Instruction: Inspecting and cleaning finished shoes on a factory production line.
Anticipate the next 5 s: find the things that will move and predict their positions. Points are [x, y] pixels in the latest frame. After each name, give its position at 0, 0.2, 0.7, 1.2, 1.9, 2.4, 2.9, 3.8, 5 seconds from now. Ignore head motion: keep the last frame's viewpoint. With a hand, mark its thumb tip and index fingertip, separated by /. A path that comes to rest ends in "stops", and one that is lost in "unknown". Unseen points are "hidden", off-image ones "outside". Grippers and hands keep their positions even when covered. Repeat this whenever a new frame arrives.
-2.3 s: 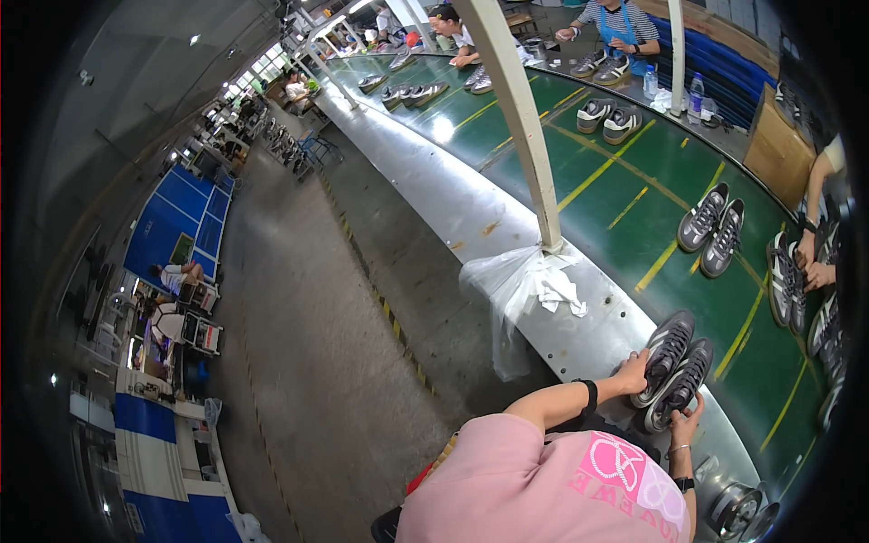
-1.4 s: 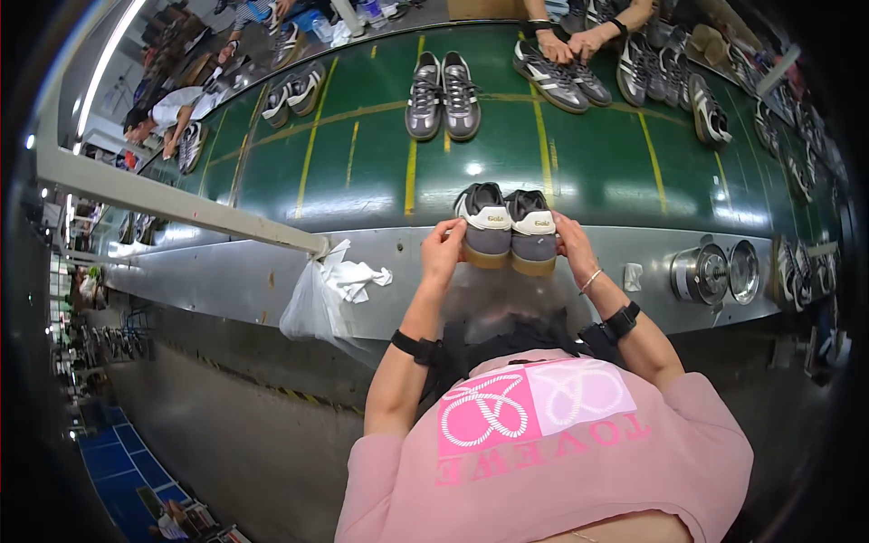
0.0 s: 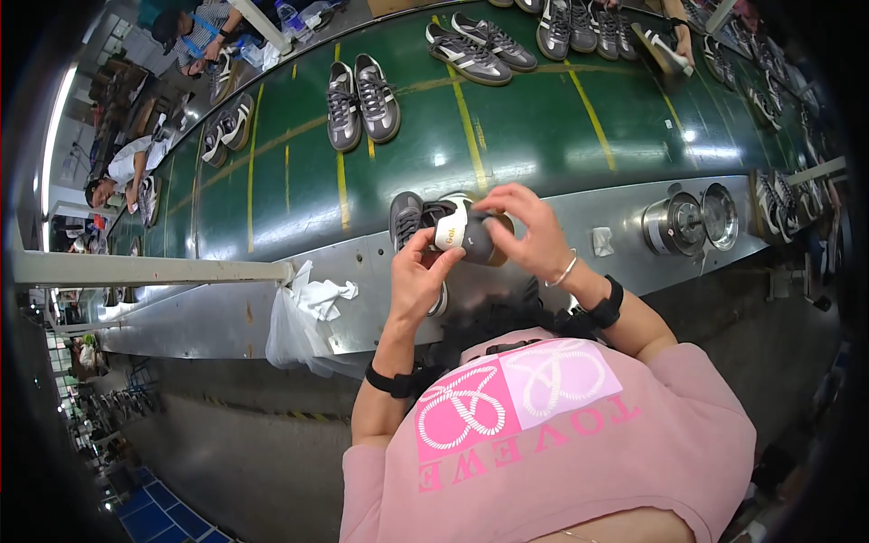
grey sneaker with white stripes: [409, 238] [409, 238] [409, 238] [409, 238] [409, 238] [437, 234] [388, 192] [272, 98] [272, 98]
grey sneaker with white stripes: [468, 228] [477, 235] [493, 235] [508, 234] [486, 227] [483, 233] [433, 192] [290, 94] [290, 94]
grey sneaker with white stripes: [342, 106] [342, 106] [342, 106] [342, 106] [342, 106] [342, 106] [342, 106] [335, 121] [478, 224]
grey sneaker with white stripes: [376, 98] [376, 98] [376, 98] [376, 98] [376, 98] [376, 98] [376, 98] [371, 109] [437, 233]
left hand: [460, 252]/[452, 234] [476, 250]/[467, 232] [494, 247]/[484, 231] [511, 244]/[503, 227] [485, 293]/[487, 278] [487, 275]/[456, 241] [419, 226]/[400, 193] [375, 96]/[357, 88] [457, 275]/[463, 269]
right hand: [494, 217]/[485, 203] [500, 246]/[493, 228] [519, 239]/[514, 229] [531, 225]/[530, 217] [582, 186]/[573, 182] [521, 249]/[514, 249] [518, 239]/[518, 252] [529, 239]/[534, 260] [583, 213]/[580, 212]

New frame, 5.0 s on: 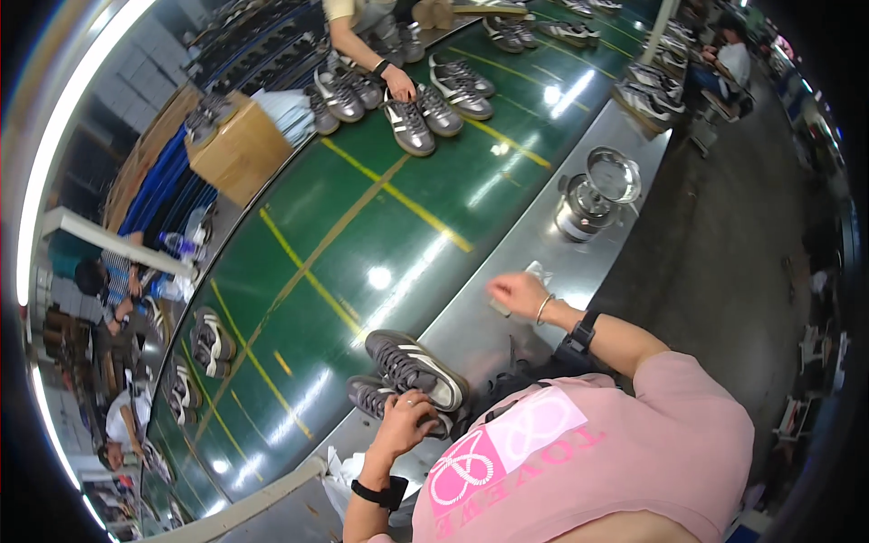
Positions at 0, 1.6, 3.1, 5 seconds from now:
grey sneaker with white stripes: [414, 369] [350, 345] [379, 335] [404, 402]
grey sneaker with white stripes: [384, 402] [348, 415] stops
left hand: [428, 420]/[429, 412] [329, 324]/[299, 336] [363, 310]/[325, 318] [324, 361]/[308, 362]
right hand: [495, 288]/[493, 287] [429, 358]/[421, 357] [455, 349]/[442, 351] [587, 156]/[599, 155]

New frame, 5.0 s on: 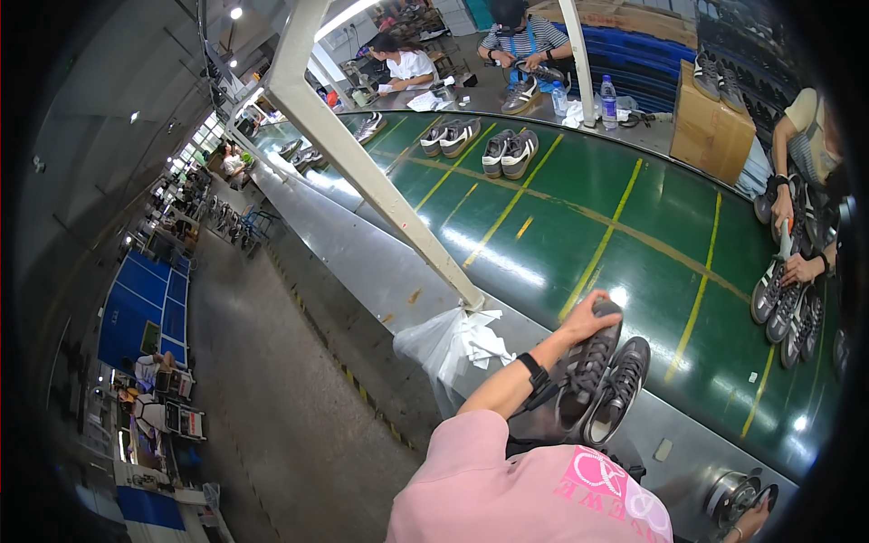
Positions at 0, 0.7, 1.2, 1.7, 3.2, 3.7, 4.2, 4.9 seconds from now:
grey sneaker with white stripes: [591, 364] [660, 340] [661, 324] [662, 342] [670, 350] [667, 351] [660, 350] [575, 385]
small white cleaning cloth: hidden hidden [674, 406] hidden hidden hidden [652, 420] [691, 470]
left hand: [618, 318]/[607, 297] [689, 293]/[672, 262] [675, 278]/[651, 251] [692, 308]/[676, 271] [707, 321]/[697, 279] [701, 318]/[688, 278] [682, 297]/[662, 263] [586, 363]/[583, 345]

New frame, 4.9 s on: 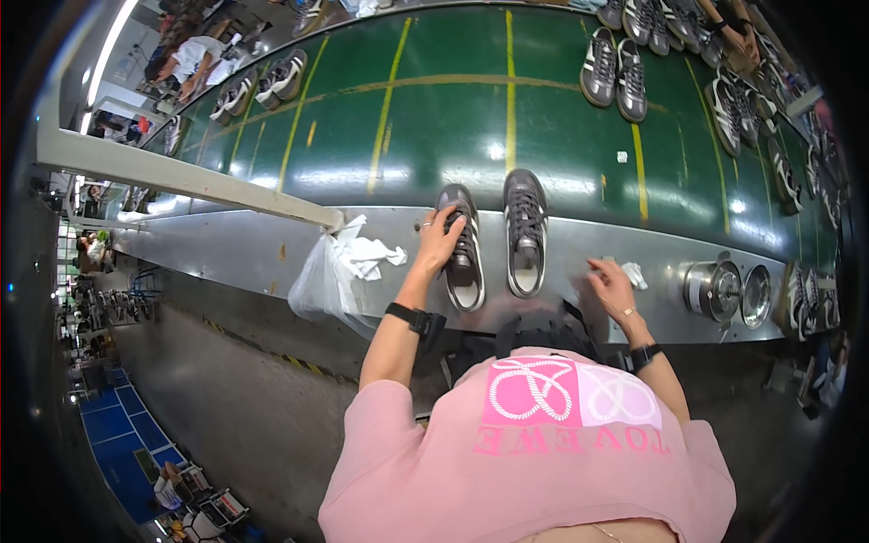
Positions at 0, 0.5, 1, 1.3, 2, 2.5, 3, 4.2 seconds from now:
grey sneaker with white stripes: [462, 247] [463, 247] [463, 246] [463, 242] [460, 247] [480, 235] [478, 231] [478, 243]
left hand: [464, 222]/[453, 207] [455, 259]/[450, 254] [483, 305]/[466, 282] [490, 304]/[468, 273] [456, 285]/[435, 254] [460, 236]/[460, 229] [452, 229]/[463, 228] [457, 276]/[454, 251]
right hand: [592, 278]/[593, 261] [532, 231]/[535, 215] [550, 266]/[546, 244] [530, 289]/[530, 264] [536, 270]/[553, 238] [552, 227]/[546, 218] [551, 220]/[541, 214] [553, 254]/[548, 235]

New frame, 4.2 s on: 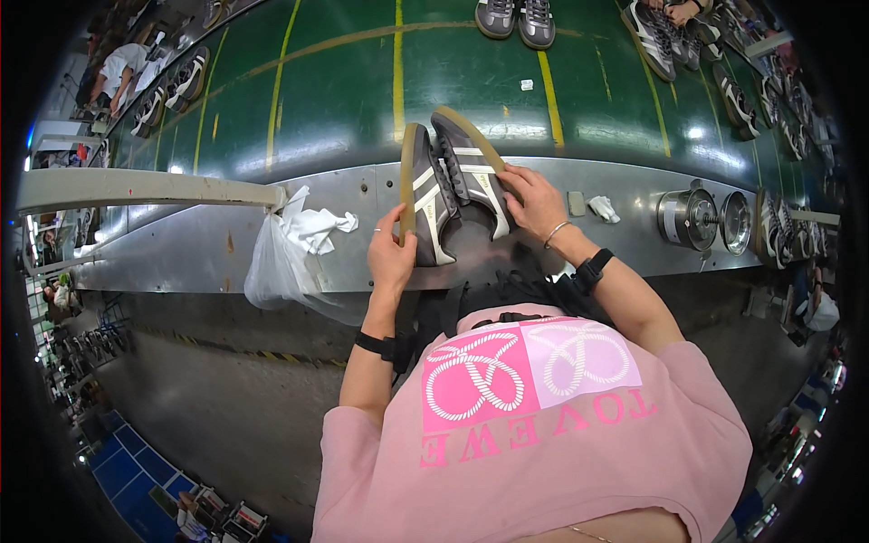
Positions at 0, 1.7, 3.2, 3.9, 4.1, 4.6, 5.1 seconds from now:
grey sneaker with white stripes: [472, 170] [444, 187] hidden hidden hidden [296, 29] [296, 29]
grey sneaker with white stripes: [426, 194] [398, 184] hidden hidden hidden [282, 20] [282, 20]
grey sneaker with white stripes: [496, 14] [496, 14] [486, 10] [524, 21] [546, 39] [495, 185] [504, 191]
grey sneaker with white stripes: [536, 18] [536, 18] [512, 13] [532, 15] [540, 37] [461, 199] [481, 214]
left hand: [410, 234]/[402, 207] [435, 216]/[420, 180] outside [503, 5]/outside [498, 24]/[485, 6] [410, 196]/[418, 197] [458, 119]/[450, 112]
right hand: [510, 194]/[502, 174] [522, 172]/[527, 186] [507, 181]/[516, 186] [510, 172]/[513, 173] [510, 174]/[514, 171] [512, 167]/[513, 169] [517, 170]/[518, 173]

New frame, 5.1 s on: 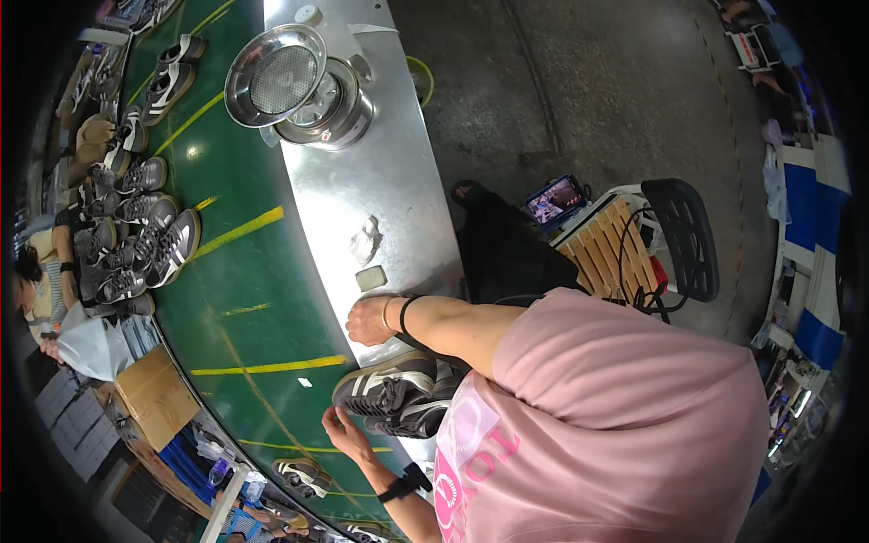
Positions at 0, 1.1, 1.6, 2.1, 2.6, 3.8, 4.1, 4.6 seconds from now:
grey sneaker with white stripes: [387, 387] [335, 409] [326, 412] [310, 418] [329, 407] [346, 320] [341, 324] [358, 403]
small white cleaning cloth: [365, 240] [365, 240] [365, 240] [374, 215] hidden hidden hidden [327, 185]
left hand: [342, 409]/[339, 410] [289, 416]/[275, 430] [288, 412]/[274, 427] [282, 411]/[274, 428] [286, 422]/[286, 442] [286, 338]/[263, 373] [288, 347]/[267, 381] [309, 402]/[308, 407]
right hand: [362, 341]/[365, 333] [346, 314]/[349, 314] [270, 30]/[263, 28] [383, 220]/[362, 219] [403, 329]/[398, 337] [428, 269]/[416, 278] [419, 276]/[404, 289] [335, 172]/[304, 192]

